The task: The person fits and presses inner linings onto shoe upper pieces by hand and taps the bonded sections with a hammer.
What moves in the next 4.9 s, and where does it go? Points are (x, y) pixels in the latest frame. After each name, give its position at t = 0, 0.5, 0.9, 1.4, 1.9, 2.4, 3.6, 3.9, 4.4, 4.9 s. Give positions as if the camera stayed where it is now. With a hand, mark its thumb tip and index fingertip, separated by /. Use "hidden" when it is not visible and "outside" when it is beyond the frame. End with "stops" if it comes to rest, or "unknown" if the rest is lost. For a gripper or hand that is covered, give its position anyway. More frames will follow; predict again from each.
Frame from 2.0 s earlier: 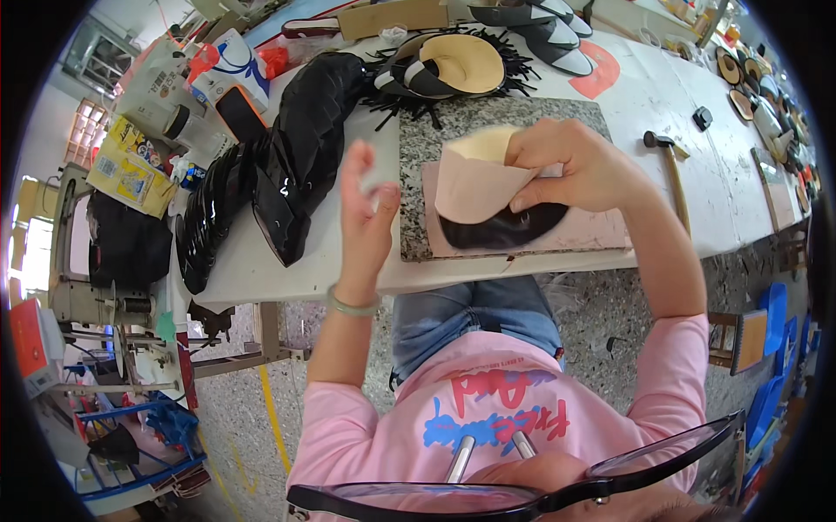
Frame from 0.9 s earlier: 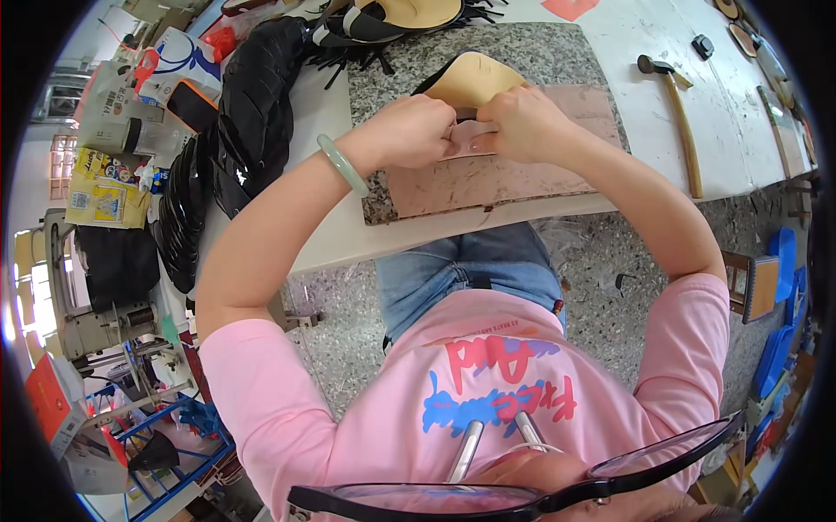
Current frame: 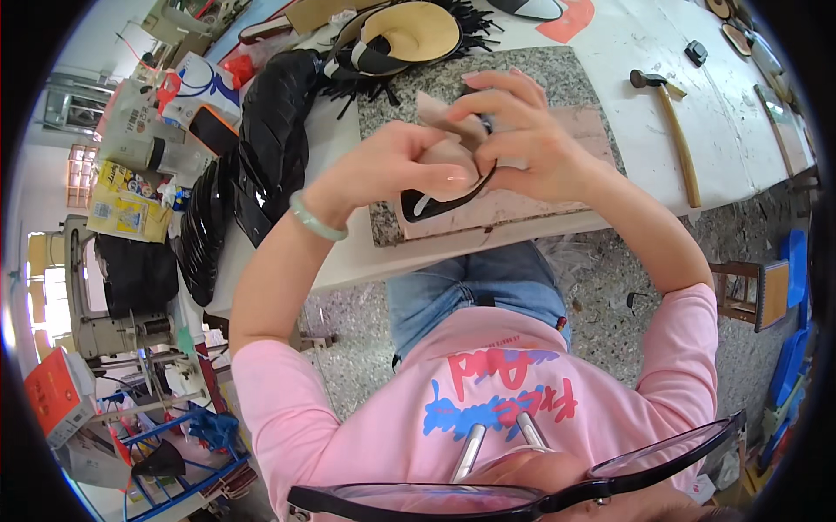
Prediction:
black patent shoe upper with beige lining: (451, 150) (471, 123) (457, 126) (440, 123) (424, 127) (412, 133) (410, 148) (464, 145) (474, 154) (475, 171)
left hand: (461, 185)/(454, 182) (437, 172)/(467, 172) (451, 165)/(437, 163) (436, 166)/(425, 161) (420, 165)/(412, 165) (407, 194)/(419, 175) (362, 35)/(359, 36) (480, 173)/(460, 161) (456, 157)/(453, 152) (444, 155)/(443, 144)
right hand: (494, 181)/(493, 167) (510, 182)/(504, 180) (508, 189)/(506, 185) (483, 179)/(471, 172) (465, 176)/(452, 171) (467, 193)/(461, 181) (447, 158)/(445, 154) (512, 129)/(518, 83) (504, 150)/(496, 141) (519, 170)/(522, 162)

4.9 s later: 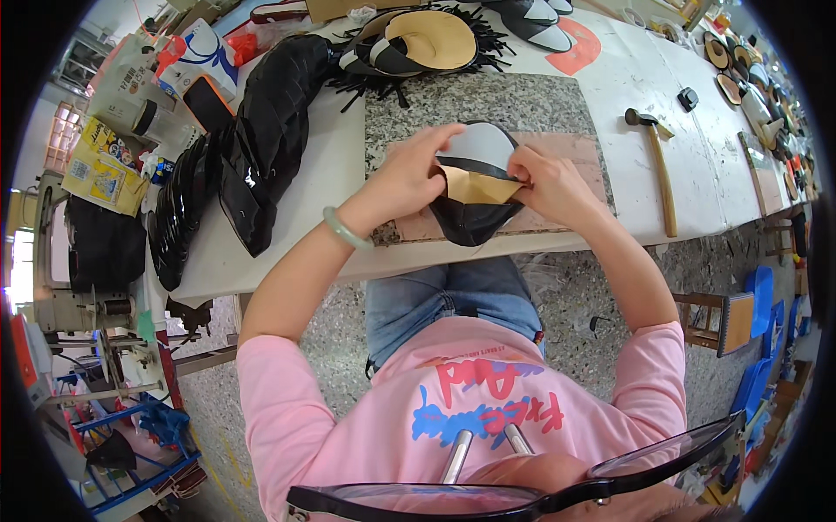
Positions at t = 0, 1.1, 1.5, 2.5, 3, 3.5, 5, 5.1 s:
black patent shoe upper with beige lining: (475, 183) (483, 196) (477, 202) (470, 193) (478, 197) (471, 195) (471, 209) (469, 203)
left hand: (449, 164)/(449, 152) (494, 180)/(467, 170) (490, 177)/(461, 165) (445, 193)/(435, 179) (466, 177)/(467, 174) (464, 173)/(449, 167) (435, 174)/(446, 154) (432, 166)/(435, 147)
right hand: (516, 188)/(519, 180) (509, 187)/(520, 180) (521, 220)/(504, 194) (493, 168)/(475, 148) (504, 186)/(506, 169) (495, 173)/(506, 169) (472, 216)/(452, 194) (477, 209)/(451, 185)

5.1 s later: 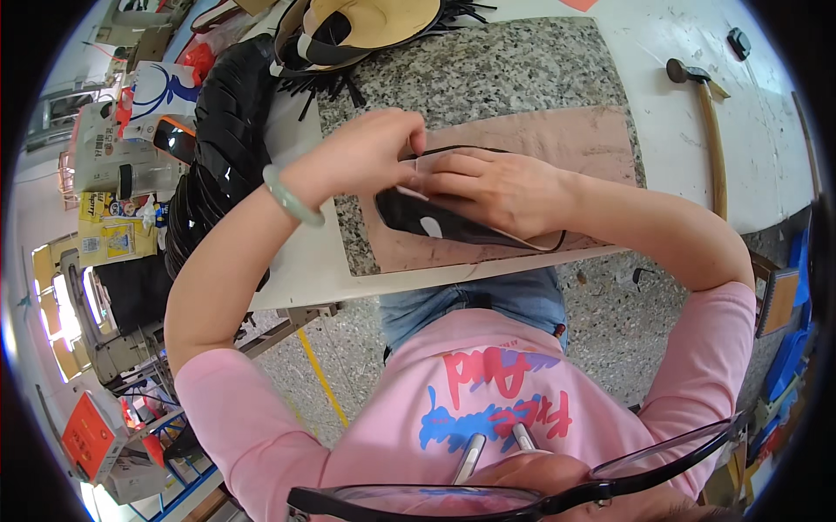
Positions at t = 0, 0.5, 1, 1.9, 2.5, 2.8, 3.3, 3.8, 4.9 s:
black patent shoe upper with beige lining: (457, 213) (454, 204) (444, 146) (410, 238) (360, 216) (346, 260) (317, 209) (357, 233) (371, 264)
left hand: (409, 169)/(409, 144) (383, 207)/(401, 157) (366, 135)/(371, 109) (341, 195)/(335, 175) (341, 237)/(360, 215) (328, 281)/(341, 255) (308, 261)/(317, 232) (313, 231)/(353, 205) (342, 287)/(357, 238)
right hand: (465, 223)/(430, 198) (447, 203)/(418, 189) (422, 190)/(404, 169) (383, 178)/(341, 157) (367, 232)/(365, 212) (372, 228)/(359, 233) (349, 253)/(363, 225) (377, 292)/(393, 270) (379, 257)/(406, 265)

